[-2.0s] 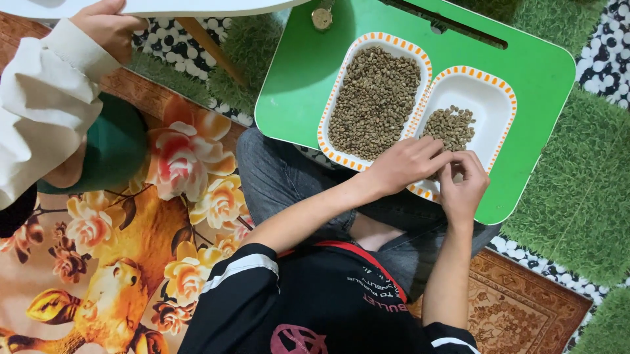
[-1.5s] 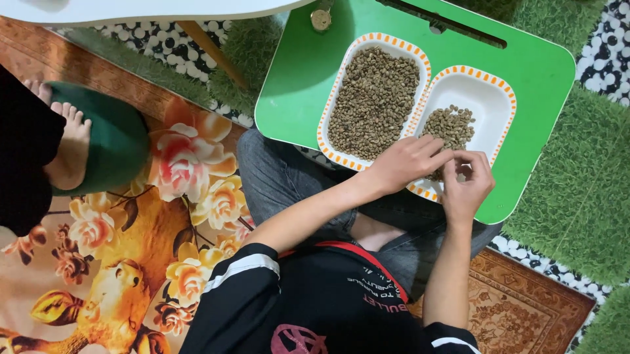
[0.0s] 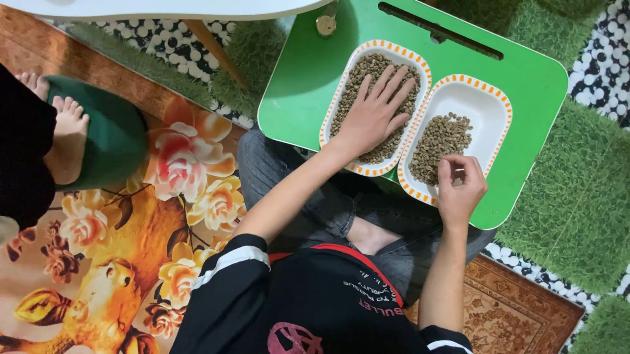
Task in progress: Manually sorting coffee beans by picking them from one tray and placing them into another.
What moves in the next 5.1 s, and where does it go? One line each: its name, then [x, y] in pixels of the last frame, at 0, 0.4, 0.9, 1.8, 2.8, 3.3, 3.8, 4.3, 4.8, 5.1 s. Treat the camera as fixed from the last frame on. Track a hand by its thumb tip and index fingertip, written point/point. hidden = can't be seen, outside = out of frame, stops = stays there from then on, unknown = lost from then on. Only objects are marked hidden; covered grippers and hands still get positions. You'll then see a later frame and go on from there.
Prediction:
left hand: [408, 111]/[412, 79] [401, 116]/[400, 87] [366, 120]/[374, 83] [377, 106]/[388, 105] [370, 102]/[395, 100] [417, 141]/[426, 139] [444, 152]/[453, 154] [379, 109]/[378, 96] [368, 102]/[372, 97] [373, 106]/[381, 105]

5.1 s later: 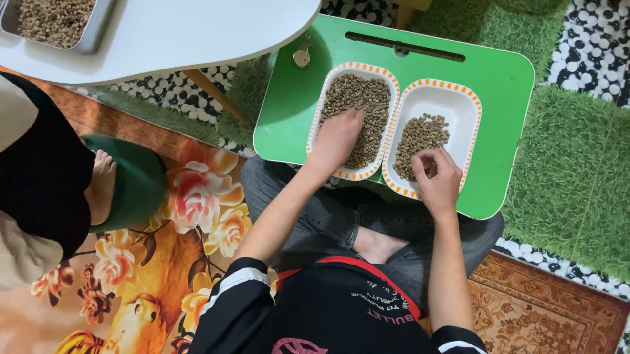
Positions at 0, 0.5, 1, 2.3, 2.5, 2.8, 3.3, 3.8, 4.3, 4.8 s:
left hand: [348, 122]/[356, 120] [405, 159]/[416, 154] [407, 157]/[412, 157] [388, 143]/[389, 140] [359, 138]/[354, 135] [347, 137]/[343, 132] stops
right hand: [413, 158]/[417, 161] [422, 154]/[420, 157] [417, 156]/[418, 159] [422, 164]/[427, 166] [421, 162]/[427, 163] [392, 142]/[394, 139] [354, 118]/[349, 111] [355, 121]/[349, 112] [353, 119]/[348, 114] [402, 126]/[398, 119]

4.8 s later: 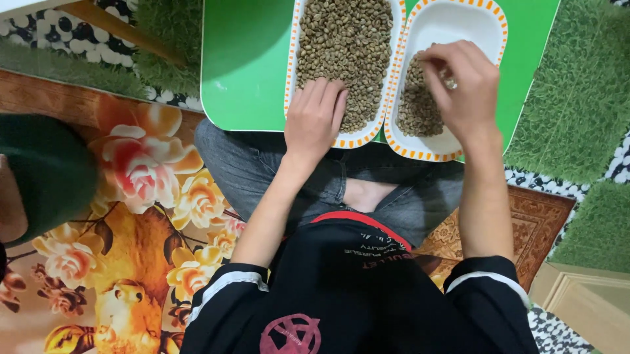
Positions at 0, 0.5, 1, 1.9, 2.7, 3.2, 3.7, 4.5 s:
left hand: [344, 90]/[340, 85] [346, 92]/[343, 86] [344, 94]/[340, 87] [346, 94]/[342, 88] [349, 88]/[343, 86] [351, 92]/[345, 89] stops
right hand: [424, 63]/[422, 54] [399, 71]/[397, 64] [370, 73]/[368, 64] [429, 86]/[423, 75] [380, 89]/[386, 82] [375, 89]/[379, 87] [425, 112]/[430, 116] [415, 115]/[421, 119]

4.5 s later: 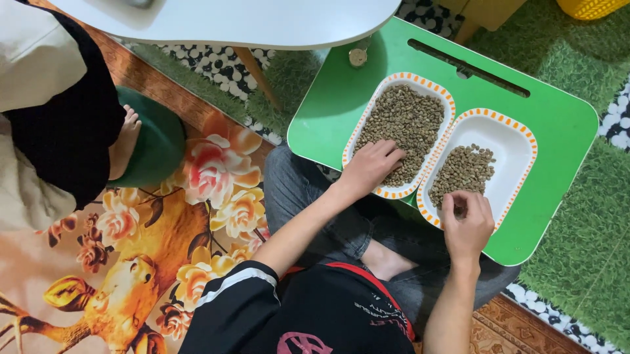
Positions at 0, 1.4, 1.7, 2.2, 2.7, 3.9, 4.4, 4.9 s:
left hand: [401, 161]/[397, 156] [416, 168]/[418, 162] [451, 192]/[454, 191] [453, 188]/[459, 182] [398, 165]/[396, 158] unknown

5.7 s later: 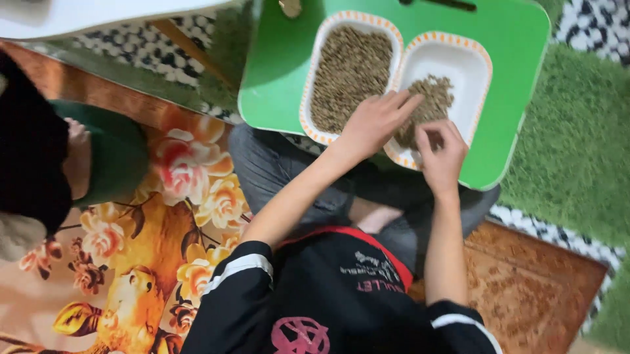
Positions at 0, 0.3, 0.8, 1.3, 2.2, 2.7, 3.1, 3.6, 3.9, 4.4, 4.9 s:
small handful of coffee beans: [435, 141] [438, 145] [431, 147] [426, 150] [425, 147] stops
left hand: [401, 108]/[419, 93] [354, 84]/[363, 57] [348, 79]/[361, 69] [354, 70]/[355, 74] [379, 112]/[389, 108] [401, 134]/[414, 130] [404, 135]/[420, 121] [404, 137]/[421, 114] [405, 142]/[416, 110] [367, 115]/[362, 98] [355, 102]/[341, 101]
right hand: [419, 132]/[421, 132] [420, 137]/[422, 132] [415, 135]/[415, 132] [410, 139]/[412, 136] [410, 136]/[411, 135] [412, 137]/[415, 141] [406, 141]/[416, 132] [405, 140]/[412, 132] [404, 141]/[410, 130] [414, 138]/[418, 130] [409, 138]/[415, 132]

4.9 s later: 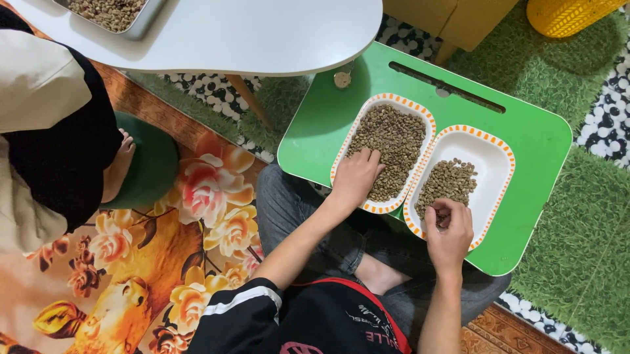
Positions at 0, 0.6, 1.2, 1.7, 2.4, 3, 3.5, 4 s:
small handful of coffee beans: [442, 217] [442, 217] [445, 217] [441, 233] [406, 268] hidden hidden hidden
left hand: [384, 165]/[372, 162] [387, 165]/[377, 167] [391, 168]/[379, 169] [396, 205]/[384, 204] [390, 275]/[387, 268] unknown
right hand: [430, 208]/[436, 204] [429, 208]/[436, 205] [431, 205]/[434, 206] [426, 218]/[419, 217] [410, 261]/[405, 253] [427, 233]/[427, 231] [449, 205]/[455, 205] [451, 207]/[448, 205]

